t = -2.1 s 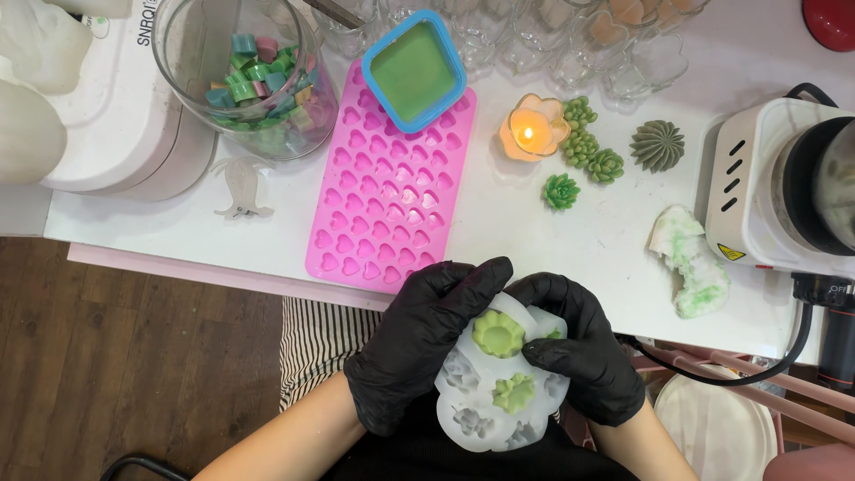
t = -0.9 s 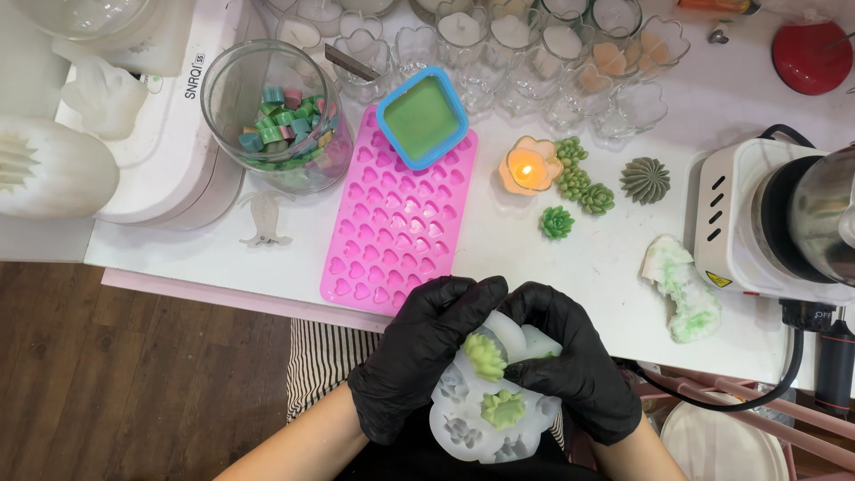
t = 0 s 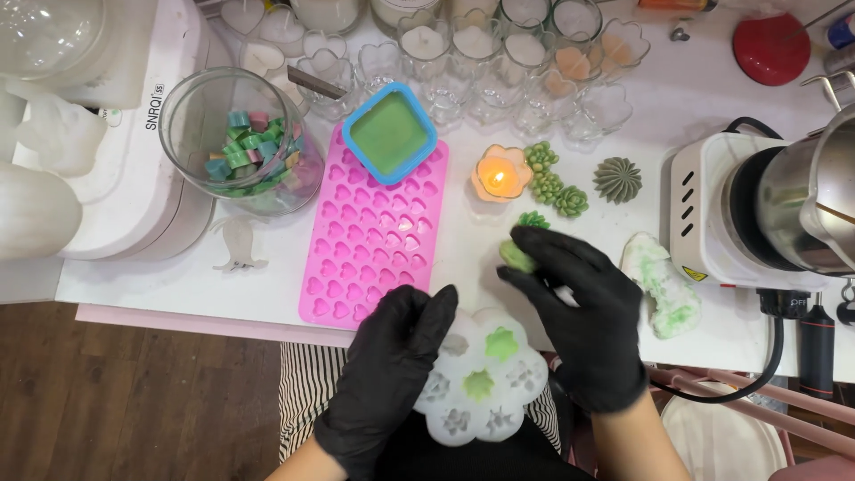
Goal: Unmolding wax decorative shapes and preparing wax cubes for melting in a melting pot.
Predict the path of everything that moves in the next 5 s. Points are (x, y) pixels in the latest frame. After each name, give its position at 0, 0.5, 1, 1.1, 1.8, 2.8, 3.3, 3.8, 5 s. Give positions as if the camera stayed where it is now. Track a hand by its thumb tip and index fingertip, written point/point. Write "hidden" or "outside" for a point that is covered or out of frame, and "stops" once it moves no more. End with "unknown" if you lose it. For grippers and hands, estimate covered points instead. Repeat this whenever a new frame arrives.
white flower-shaped silicone mold: (478, 378) (478, 389) (474, 412) (472, 414) (471, 425) (473, 424) (477, 411) (499, 366) (504, 337)
pale green wax rosette: (516, 254) (495, 242) stops
bright green leafy wax succulent: (501, 343) (487, 356) (482, 388) (480, 388) (500, 402) (484, 392) (505, 353) (564, 252) (581, 249)
light green spiky wax succulent: (478, 385) (473, 401) (469, 425) (470, 429) (482, 448) (477, 434) (476, 411) (499, 370) (510, 346)
tiny green wax fragment: hidden hidden hidden hidden hidden hidden hidden (488, 318) (511, 300)
left hand: (451, 307)/(433, 324) (430, 338)/(431, 327) (480, 351)/(448, 343) (484, 354)/(453, 346) (483, 348)/(501, 363) (471, 335)/(471, 364) (480, 316)/(451, 349) (478, 286)/(474, 301) (484, 283)/(488, 272)
right hand: (508, 280)/(520, 239) (552, 375)/(524, 324) (501, 411)/(493, 354) (501, 418)/(493, 356) (532, 407)/(513, 348) (504, 423)/(490, 343) (517, 382)/(503, 329) (573, 264)/(589, 227) (509, 325)/(528, 301)

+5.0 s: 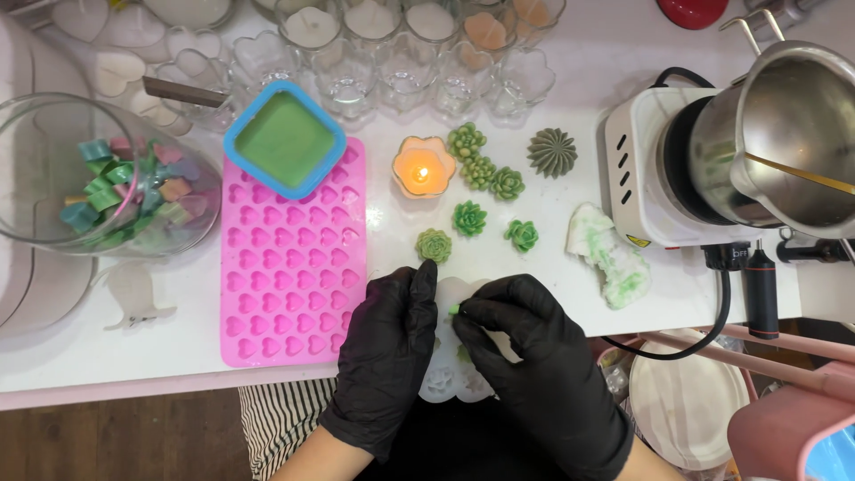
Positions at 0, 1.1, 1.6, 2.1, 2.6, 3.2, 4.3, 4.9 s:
white flower-shaped silicone mold: (457, 345) (473, 345) (475, 344) (490, 341) (449, 309) (416, 310) (416, 304) (404, 340)
light green spiky wax succulent: (465, 353) (473, 354) (476, 354) (490, 350) (457, 336) (411, 339) (406, 339) (435, 358)
tiny green wax fragment: (454, 309) (549, 242) hidden hidden hidden hidden hidden hidden
left hand: (429, 290)/(432, 277) (438, 290)/(431, 285) (439, 288)/(431, 284) (420, 297)/(424, 271) (438, 331)/(427, 288) (383, 319)/(393, 280) (367, 305)/(387, 283) (386, 322)/(395, 311)
right hand: (457, 335)/(472, 308) (559, 270)/(562, 246) (545, 263)/(540, 240) (551, 322)/(541, 245) (481, 331)/(489, 273) (449, 321)/(457, 251) (438, 328)/(461, 237) (444, 350)/(446, 312)

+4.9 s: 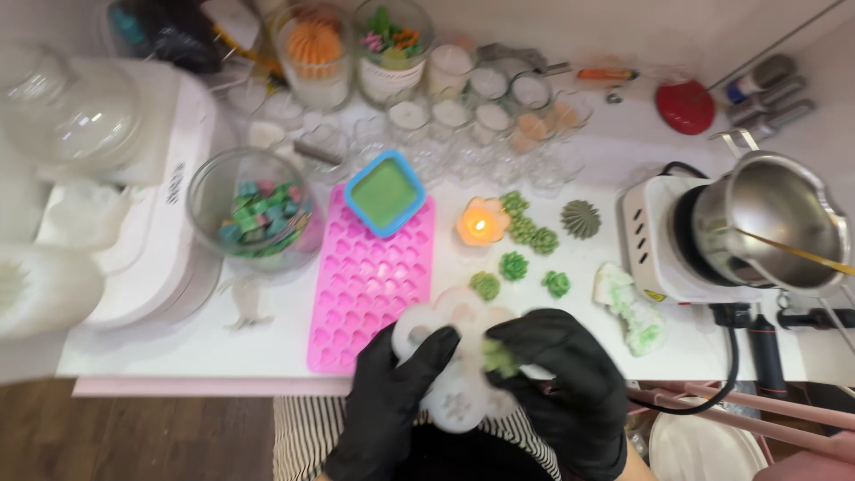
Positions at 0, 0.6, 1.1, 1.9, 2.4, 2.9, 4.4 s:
white flower-shaped silicone mold: (458, 358) (446, 358) (329, 336) outside (42, 247) stops
light green spiky wax succulent: (498, 357) (551, 201) (541, 207) stops
blue square silicone mold: (385, 194) (385, 194) (385, 194) (385, 194) (385, 194) (385, 194) (481, 351)
green square wax block: (385, 194) (385, 194) (385, 194) (385, 194) (385, 194) (385, 194) (480, 348)
left hand: (447, 340)/(449, 335) (432, 339)/(429, 333) (275, 388)/(278, 336) outside outside (342, 290)/(319, 296) (456, 363)/(432, 364)
right hand: (494, 364)/(502, 327) (553, 213)/(559, 190) (590, 230)/(590, 218) (581, 237)/(574, 216) (568, 262)/(563, 247) (577, 282)/(573, 271) (483, 344)/(481, 302)

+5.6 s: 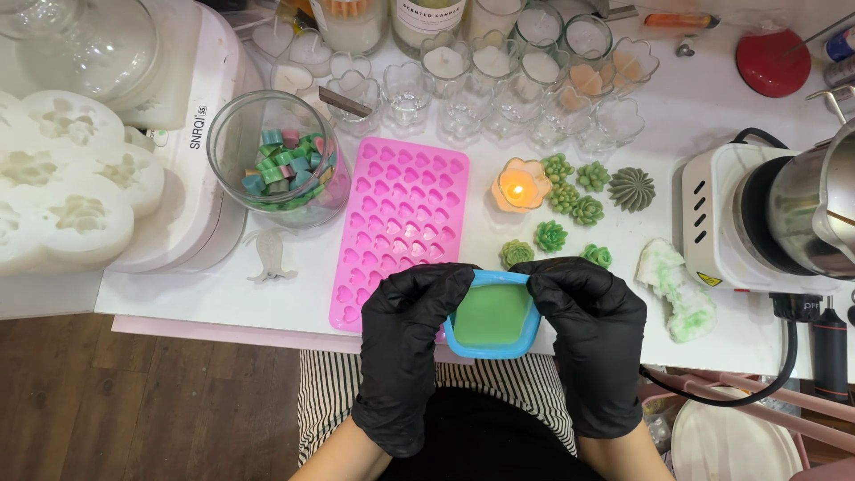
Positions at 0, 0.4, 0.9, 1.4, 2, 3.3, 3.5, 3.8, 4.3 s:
blue square silicone mold: (492, 314) (495, 315) (490, 309) (493, 286) (491, 245) (500, 272) (500, 266) (496, 262) (496, 269)
green square wax block: (490, 315) (495, 317) (492, 312) (496, 292) (494, 245) (490, 264) stops
left hand: (454, 292)/(462, 277) (451, 285)/(463, 282) (447, 269)/(455, 291) (440, 255)/(467, 259) (438, 258)/(450, 245) (449, 220)/(461, 245) (447, 219)/(465, 231) (446, 222)/(455, 245) (441, 222)/(457, 235)
right hand: (539, 292)/(543, 277) (547, 290)/(545, 274) (534, 270)/(524, 274) (539, 252)/(524, 246) (540, 280)/(512, 267) (546, 260)/(541, 250) (546, 250)/(540, 245) (534, 260)/(521, 257) (536, 288)/(520, 273)

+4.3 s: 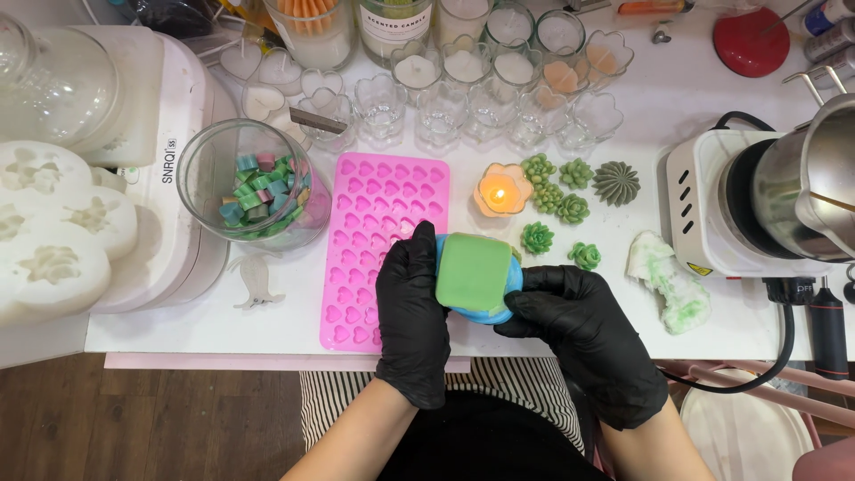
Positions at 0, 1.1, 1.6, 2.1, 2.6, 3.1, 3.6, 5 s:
blue square silicone mold: (481, 283) (476, 259) (473, 262) (471, 270) (472, 250) (477, 259) (482, 269) (490, 258)
green square wax block: (473, 273) (455, 236) (454, 240) (471, 254) (488, 262) (483, 267) (501, 272) (513, 277)
left hand: (423, 239)/(440, 250) (412, 225)/(444, 217) (410, 226)/(443, 219) (414, 249)/(447, 240) (444, 270)/(475, 280) (470, 301)/(462, 261) (475, 279)/(476, 290) (488, 276)/(495, 271)
right hand: (523, 299)/(507, 284) (527, 279)/(517, 245) (505, 293)/(522, 273) (509, 271)/(511, 236) (466, 294)/(503, 201) (468, 294)/(498, 207) (488, 294)/(514, 219) (498, 296)/(534, 227)

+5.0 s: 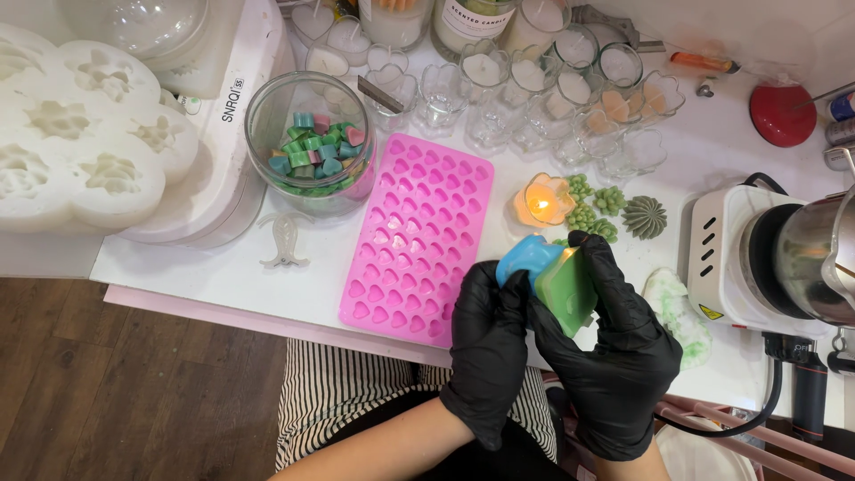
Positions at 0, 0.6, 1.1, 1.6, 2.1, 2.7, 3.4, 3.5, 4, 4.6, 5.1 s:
blue square silicone mold: (528, 269) (530, 280) (521, 281) (541, 285) (583, 297) (567, 289) (590, 291) (590, 292) (587, 295) (599, 294) (599, 305)
green square wax block: (568, 290) (596, 271) (623, 313) (638, 321) (734, 323) stops
left hand: (524, 285)/(530, 282) (510, 276)/(524, 265) (490, 273)/(515, 258) (501, 277)/(529, 264) (562, 301)/(575, 282) (541, 291)/(549, 267) (566, 297)/(569, 275) (569, 297)/(571, 275) (566, 297)/(571, 276) (589, 317)/(582, 289) (559, 290)/(577, 278)
right hand: (538, 307)/(594, 244) (581, 296)/(625, 232) (582, 330)/(636, 275) (579, 346)/(633, 295) (581, 351)/(628, 334) (618, 365)/(643, 341) (609, 353)/(628, 318) (607, 355)/(626, 319) (623, 366)/(640, 322) (621, 354)/(637, 327) (636, 363)/(635, 334)

